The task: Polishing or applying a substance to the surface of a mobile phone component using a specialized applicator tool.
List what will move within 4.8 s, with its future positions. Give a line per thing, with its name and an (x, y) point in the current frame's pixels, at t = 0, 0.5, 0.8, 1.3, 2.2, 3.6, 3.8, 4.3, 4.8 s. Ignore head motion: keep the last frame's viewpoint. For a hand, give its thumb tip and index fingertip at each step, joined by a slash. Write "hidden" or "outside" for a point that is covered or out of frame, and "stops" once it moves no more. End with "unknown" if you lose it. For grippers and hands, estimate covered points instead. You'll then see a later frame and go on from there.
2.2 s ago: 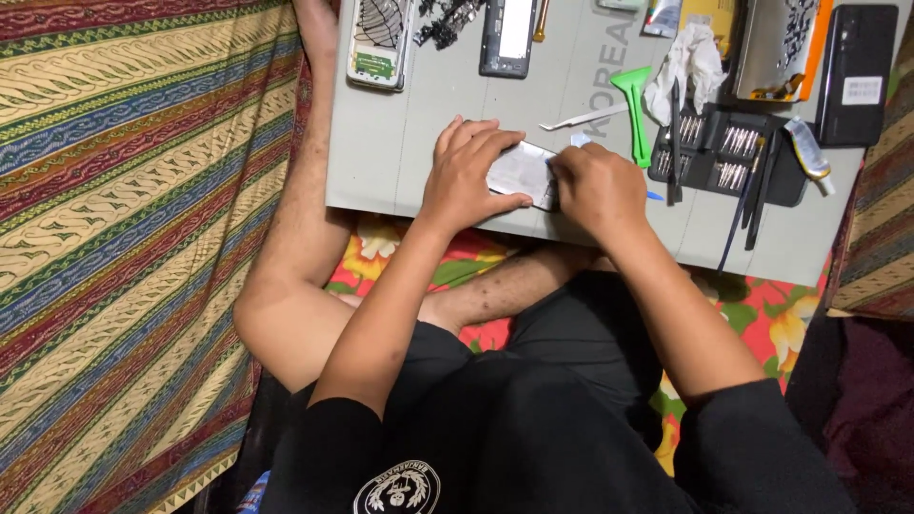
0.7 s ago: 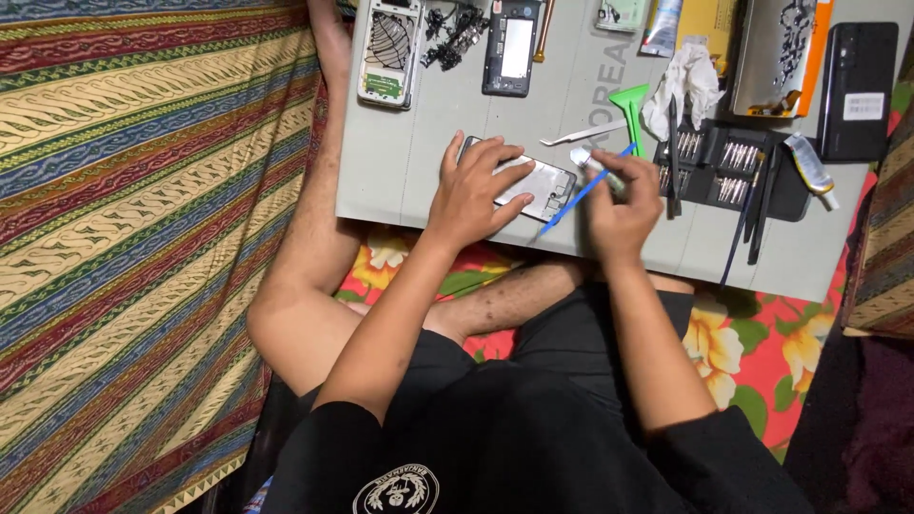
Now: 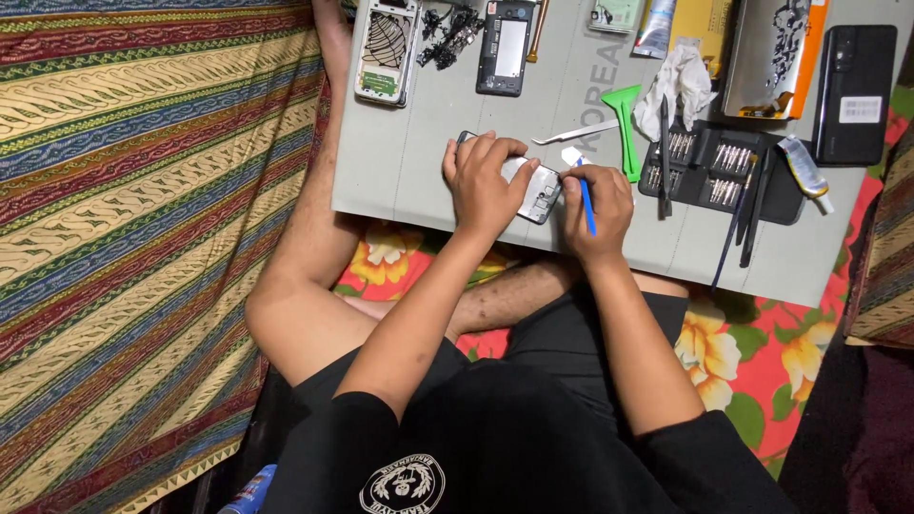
left hand: (533, 164)/(522, 155) (542, 174)/(522, 157) (536, 166)/(525, 159) (534, 167)/(525, 158) (531, 169)/(524, 168) (524, 165)/(521, 166) (520, 162)/(516, 163) (508, 161)/(506, 165) (504, 151)/(497, 167)
right hand: (568, 178)/(570, 174) (571, 178)/(569, 175) (569, 178)/(568, 175) (571, 177)/(569, 174) (567, 175)/(563, 167) (540, 177)/(546, 173) (541, 178)/(546, 174) (549, 178)/(548, 171) (554, 176)/(551, 169)

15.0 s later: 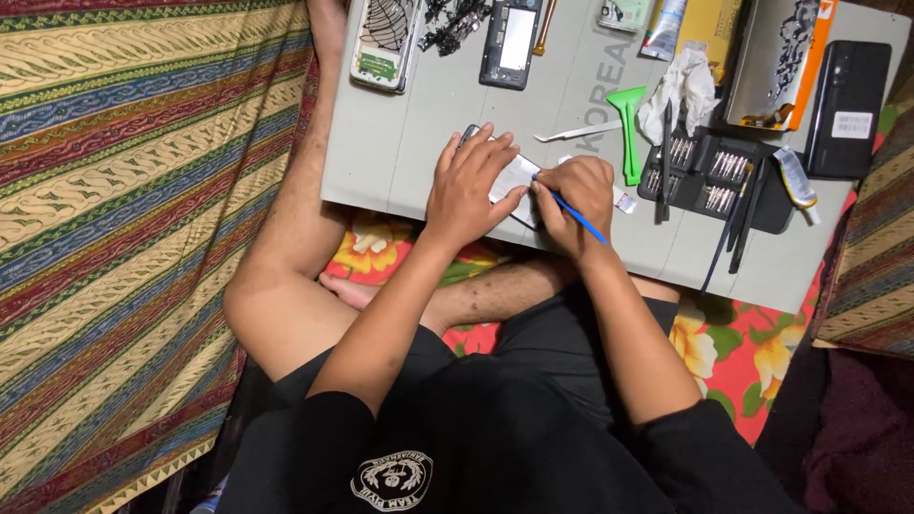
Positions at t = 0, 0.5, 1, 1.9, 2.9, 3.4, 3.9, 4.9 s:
blue plastic spudger: (573, 211) (592, 206) (589, 187) (573, 206) (594, 201) (610, 195) (583, 205) (577, 205)
left hand: (527, 186)/(517, 150) (532, 182)/(514, 153) (525, 162)/(511, 150) stops
right hand: (531, 177)/(537, 179) (566, 176)/(560, 168) (556, 173)/(557, 168) (547, 175)/(555, 189) (563, 169)/(570, 179) (576, 170)/(584, 171) (552, 182)/(556, 190) (554, 179)/(549, 190)

